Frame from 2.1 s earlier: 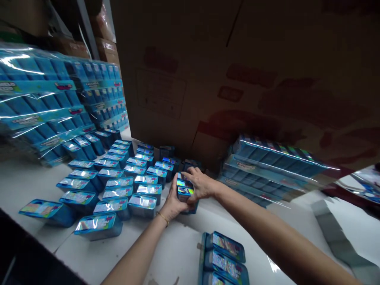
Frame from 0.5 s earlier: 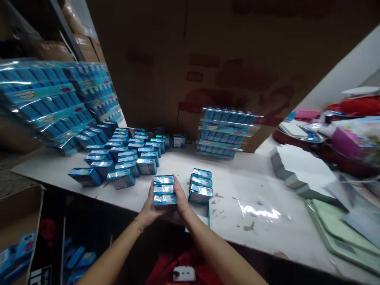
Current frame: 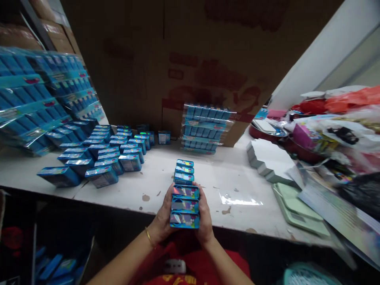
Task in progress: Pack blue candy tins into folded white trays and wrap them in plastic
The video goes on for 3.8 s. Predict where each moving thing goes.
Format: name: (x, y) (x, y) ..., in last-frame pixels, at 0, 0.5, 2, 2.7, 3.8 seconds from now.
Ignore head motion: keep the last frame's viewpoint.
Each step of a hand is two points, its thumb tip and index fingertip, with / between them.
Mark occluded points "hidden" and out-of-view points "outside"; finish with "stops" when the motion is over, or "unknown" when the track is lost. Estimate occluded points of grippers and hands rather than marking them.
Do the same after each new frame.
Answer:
clear plastic bag: (240, 196) (240, 196) (215, 162) (179, 178) (180, 168)
left hand: (187, 221)/(173, 186) (185, 218)/(176, 189) (205, 195)/(199, 182) (187, 194)/(179, 202) (172, 172)/(169, 168)
right hand: (203, 203)/(199, 186) (189, 202)/(194, 180) (235, 179)/(235, 183) (204, 198)/(201, 202) (209, 173)/(204, 176)

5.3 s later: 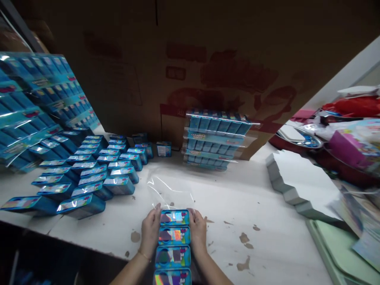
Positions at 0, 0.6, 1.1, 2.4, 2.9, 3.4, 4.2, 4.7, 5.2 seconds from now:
bunch of three blue candy tins: (173, 277) (173, 277) (173, 277) (173, 277) (173, 277) (173, 277) (173, 277) (170, 261) (149, 256)
folded tray holding blue tins: (174, 252) (174, 252) (174, 252) (174, 252) (174, 252) (174, 252) (174, 252) (175, 243) (162, 238)
clear plastic bag: (172, 190) (178, 190) (175, 188) (172, 221) (173, 238) (181, 273) (175, 235) (175, 228) (164, 232)
right hand: (191, 211)/(188, 212) (193, 206)/(189, 210) (192, 218)/(188, 212) (197, 253)/(196, 262) (206, 275)/outside outside outside outside (196, 197)/(199, 187)

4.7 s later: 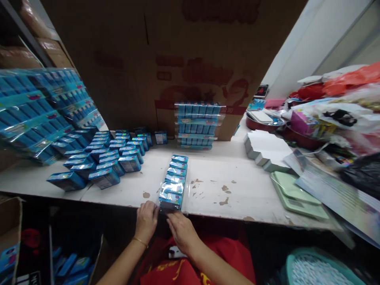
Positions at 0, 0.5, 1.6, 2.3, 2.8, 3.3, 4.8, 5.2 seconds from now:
bunch of three blue candy tins: (172, 191) (159, 193) (150, 169) (192, 87) (191, 90) stops
folded tray holding blue tins: (174, 183) (164, 184) (163, 169) (202, 92) stops
clear plastic bag: (174, 183) (166, 184) (165, 166) (204, 86) (204, 91) stops
white foldable cardboard tray blank: (270, 149) (270, 149) (270, 149) (270, 149) (269, 140) (262, 136) (187, 195) (185, 190)
left hand: (157, 207)/(156, 211) (144, 200)/(146, 200) (137, 152)/(136, 158) (183, 63)/(175, 73) unknown
right hand: (170, 222)/(164, 216) (186, 157)/(188, 153) (191, 147)/(195, 152) (235, 71)/(235, 80) (258, 155)/(260, 150) (267, 156)/(266, 147) (200, 211)/(201, 214) (192, 208)/(193, 211)

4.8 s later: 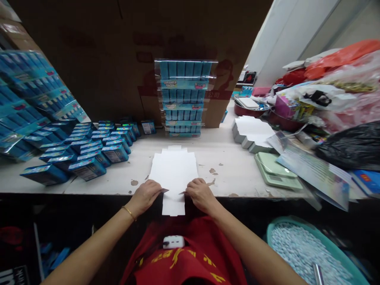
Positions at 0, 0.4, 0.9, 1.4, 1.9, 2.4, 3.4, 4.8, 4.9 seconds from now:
white foldable cardboard tray blank: (174, 179) (172, 175) (177, 176) (177, 176) (174, 174) (173, 166) (170, 165) (169, 184) (168, 195)
left hand: (162, 191)/(164, 191) (171, 190)/(169, 193) (171, 189)/(171, 192) (171, 188)/(170, 191) (175, 187)/(173, 190) (175, 185)/(172, 189) (170, 189)/(170, 191) (153, 173)/(153, 164) (152, 176)/(156, 169)
right hand: (186, 192)/(187, 195) (179, 190)/(180, 193) (186, 202)/(178, 195) (190, 191)/(189, 193) (181, 193)/(178, 192) (182, 188)/(177, 188) (180, 185)/(179, 187) (169, 219)/(168, 219) (167, 236)/(168, 233)

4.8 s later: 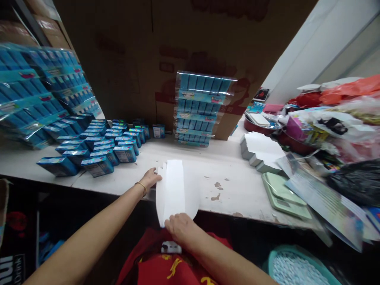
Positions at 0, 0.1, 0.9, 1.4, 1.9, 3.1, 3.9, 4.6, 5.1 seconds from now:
white foldable cardboard tray blank: (175, 192) (172, 204) (169, 210) (167, 203) (167, 203) (166, 221) (166, 220) (178, 189) (178, 187)
left hand: (160, 179)/(160, 169) (158, 182)/(163, 175) (154, 180)/(158, 179) (153, 182)/(159, 180) (159, 179)/(162, 181) (167, 179)/(163, 183) (161, 181)/(163, 179) (154, 217)/(155, 196) (165, 208)/(168, 209)
right hand: (171, 230)/(170, 230) (167, 247)/(168, 244) (179, 175)/(176, 176) (174, 181)/(172, 183) (172, 182)/(165, 181) (172, 179)/(174, 185) unknown

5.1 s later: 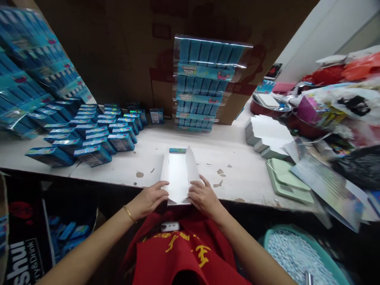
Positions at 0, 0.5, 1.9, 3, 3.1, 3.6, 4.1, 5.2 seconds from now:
white foldable cardboard tray blank: (179, 176) (179, 173) (178, 161) (172, 158) (173, 158) (178, 159) (169, 160) (168, 171)
left hand: (165, 197)/(169, 198) (173, 194)/(172, 196) (174, 180)/(175, 182) (171, 171)/(168, 171) (171, 172)/(170, 171) (172, 180)/(170, 182) (171, 182)/(172, 182) (150, 175)/(156, 168)
right hand: (189, 195)/(188, 198) (186, 191)/(185, 196) (182, 188)/(181, 185) (183, 182)/(186, 166) (183, 182)/(186, 166) (182, 178)/(187, 165) (180, 180)/(185, 166) (169, 178)/(170, 175)

